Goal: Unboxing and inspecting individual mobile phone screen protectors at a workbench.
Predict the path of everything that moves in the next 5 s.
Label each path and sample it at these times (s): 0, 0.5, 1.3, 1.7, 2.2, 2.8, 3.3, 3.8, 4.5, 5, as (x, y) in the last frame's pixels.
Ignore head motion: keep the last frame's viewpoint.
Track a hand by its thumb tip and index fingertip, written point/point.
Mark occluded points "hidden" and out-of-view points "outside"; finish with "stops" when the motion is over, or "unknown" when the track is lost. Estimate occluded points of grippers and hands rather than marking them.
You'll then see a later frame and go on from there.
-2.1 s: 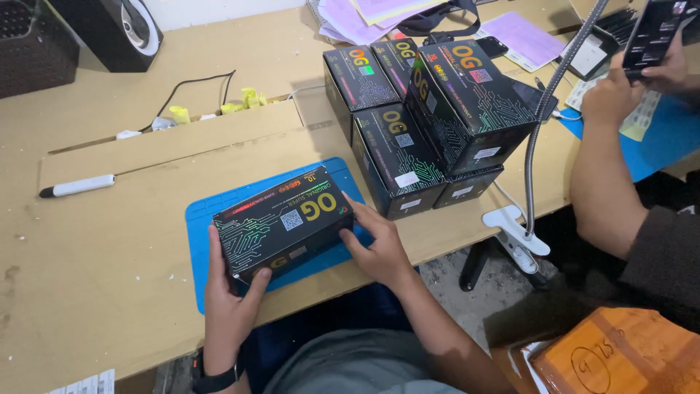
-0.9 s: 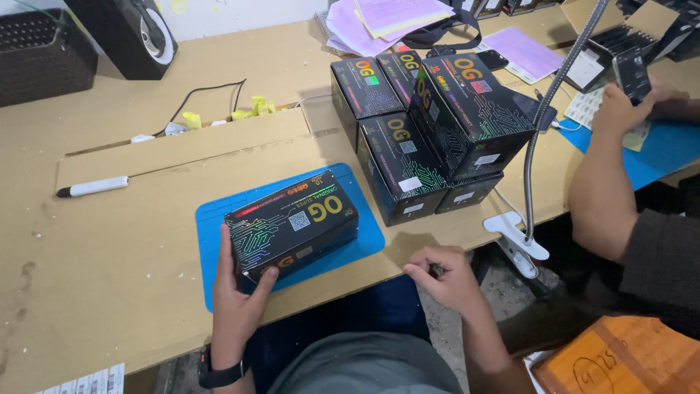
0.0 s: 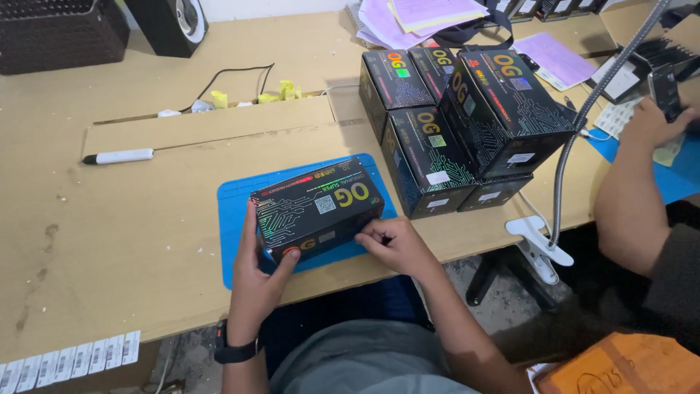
black OG cardboard box with flip lid: (316, 212) (319, 211) (318, 212) (318, 212) (318, 212) (318, 212) (318, 211) (303, 224) (291, 221) (316, 209)
left hand: (296, 249)/(250, 202) (289, 247)/(253, 203) (274, 249)/(264, 248) (258, 245)/(263, 257) (246, 244)/(261, 258) (173, 366)/(149, 255) (309, 251)/(243, 195) (304, 266)/(240, 218) (319, 255)/(240, 245) (406, 320)/(367, 270)
right hand: (357, 239)/(368, 249) (358, 241)/(372, 251) (361, 240)/(367, 250) (361, 241)/(367, 251) (361, 242)/(369, 251) (356, 242)/(368, 251) (362, 235)/(364, 246) (358, 239)/(361, 242) (326, 317)/(316, 236) (380, 212)/(353, 177)

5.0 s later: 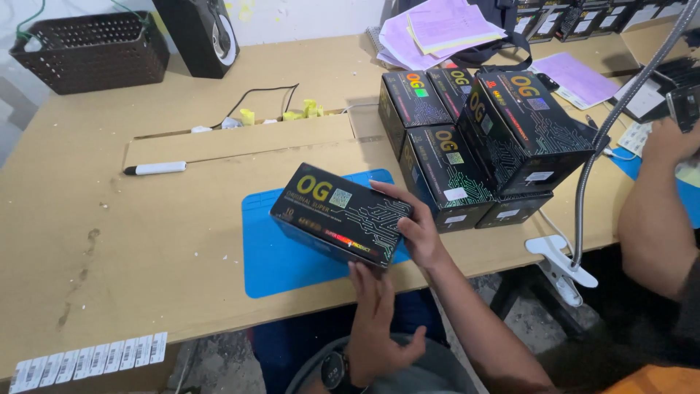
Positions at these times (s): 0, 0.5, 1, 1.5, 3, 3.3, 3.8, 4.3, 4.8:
black OG cardboard box with flip lid: (339, 217) (320, 230) (334, 228) (334, 228) (331, 231) (332, 230) (334, 231) (335, 229) (337, 221)
left hand: (424, 329)/(387, 277) (418, 317)/(408, 270) (398, 310)/(400, 305) (314, 275)/(316, 276) (348, 290)/(339, 254) (349, 293)/(334, 253) (349, 295)/(337, 249) (348, 289)/(341, 245) (334, 212)/(322, 205)
right hand: (401, 220)/(374, 187) (362, 200)/(345, 188) (395, 211)/(393, 211) (403, 214)/(406, 215) (336, 252)/(326, 192) (340, 249)/(330, 202) (337, 245)/(348, 216) (337, 240)/(332, 197) (334, 170)/(328, 163)

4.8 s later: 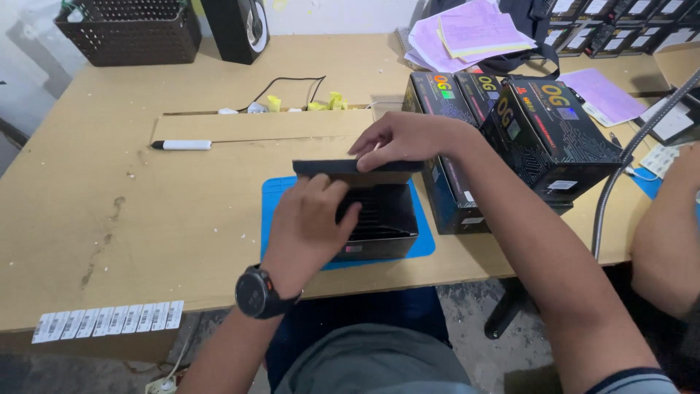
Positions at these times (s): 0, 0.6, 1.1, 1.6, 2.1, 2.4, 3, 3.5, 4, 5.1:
black OG box with white sticker on top: (456, 186) (456, 186) (456, 186) (456, 186) (456, 186) (470, 174) (475, 198) (494, 225) hidden (605, 88)
left hand: (356, 204)/(345, 197) (366, 195)/(342, 174) (277, 190)/(290, 158) (294, 231)/(302, 190) (281, 231)/(287, 206) (281, 232)/(286, 206) (279, 234)/(288, 207) (281, 233)/(287, 207) (281, 233)/(286, 207) (275, 227)/(282, 206)
right hand: (361, 164)/(355, 157) (372, 251)/(366, 231) (440, 254)/(436, 226) (393, 286)/(428, 225) (459, 220)/(501, 183) (457, 225)/(488, 194) (446, 231)/(496, 197) (496, 256)/(532, 221) unknown

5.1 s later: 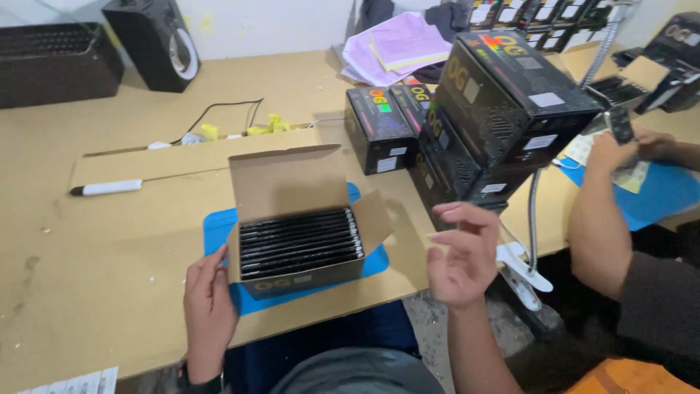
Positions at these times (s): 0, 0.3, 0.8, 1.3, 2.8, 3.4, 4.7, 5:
black OG cardboard box with flip lid: (299, 239) (293, 241) (293, 241) (296, 236) (298, 243) (295, 244) outside (95, 254)
stack of black OG sleeves: (300, 243) (300, 243) (300, 243) (293, 248) (298, 250) (287, 253) (251, 213) (183, 249)
left hand: (217, 272)/(222, 247) (211, 277)/(213, 258) (305, 302)/(292, 266) (313, 310)/(303, 274) (310, 327)/(302, 280) (303, 315)/(303, 282) outside (25, 296)/(48, 279)
right hand: (438, 241)/(434, 235) (322, 270)/(315, 253) (291, 245)/(292, 225) (286, 231)/(299, 235) (305, 277)/(293, 222) (297, 274)/(299, 243) (242, 198)/(241, 215) (154, 227)/(170, 246)

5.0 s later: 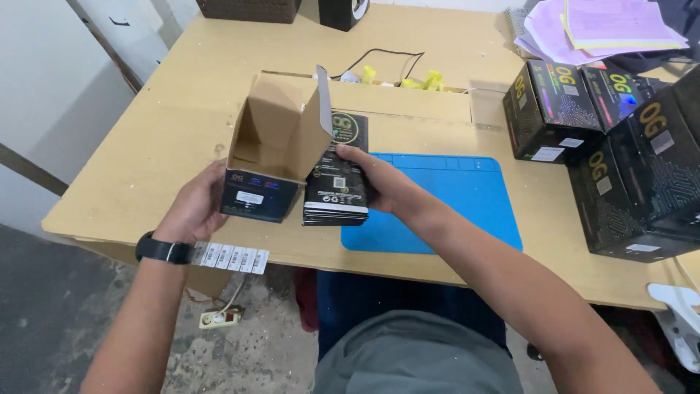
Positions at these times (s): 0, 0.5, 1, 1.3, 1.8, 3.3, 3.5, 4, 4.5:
black OG cardboard box with flip lid: (271, 153) (246, 168) (249, 162) stops
stack of black OG sleeves: (339, 172) (308, 175) (309, 175) (306, 174) (318, 172) stops
single black OG sleeve: hidden hidden hidden hidden hidden (321, 200) (320, 197) (319, 199) (372, 200)
left hand: (225, 169)/(239, 161) (211, 159)/(223, 185) (218, 159)/(233, 175) (214, 154)/(231, 180) (248, 276)/(264, 277) (302, 235)/(294, 229) (302, 234)/(296, 231) (301, 234)/(293, 231) (346, 239)/(341, 231)
right hand: (334, 143)/(329, 165) (296, 156)/(320, 174) (309, 169)/(343, 161) (309, 164)/(341, 159) (425, 244)/(439, 204) (577, 359)/(565, 369) (557, 339)/(546, 336) (590, 325)/(586, 318) (526, 264)/(517, 257)

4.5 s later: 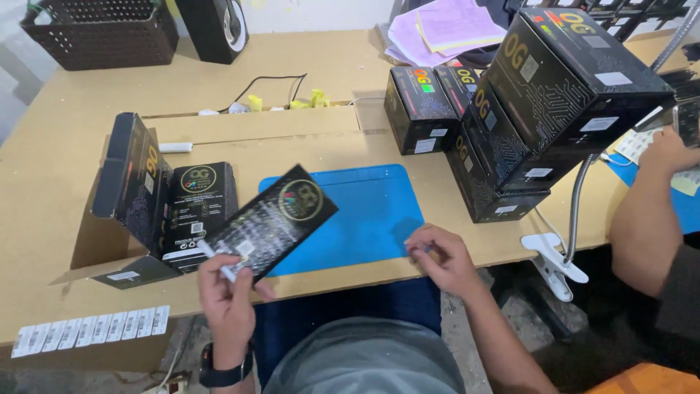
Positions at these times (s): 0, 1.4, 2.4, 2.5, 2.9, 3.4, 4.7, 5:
single black OG sleeve: (270, 224) (296, 209) (271, 222) stops
phone screen with orange flex cable: hidden (400, 188) (399, 209) (394, 237) (386, 257) (292, 209) (291, 207) (282, 207)
left hand: (244, 270)/(238, 264) (278, 250)/(264, 214) (309, 266)/(321, 251) (312, 269)/(339, 244) (368, 289)/(384, 253) (303, 271)/(297, 210) (306, 244)/(298, 212) (305, 246)/(294, 211)
right hand: (415, 249)/(407, 245) (431, 202)/(418, 195) (434, 209)/(421, 208) (427, 218)/(421, 223) (403, 222)/(401, 232) (349, 281)/(341, 276) (352, 284)/(333, 285) (370, 280)/(352, 289)

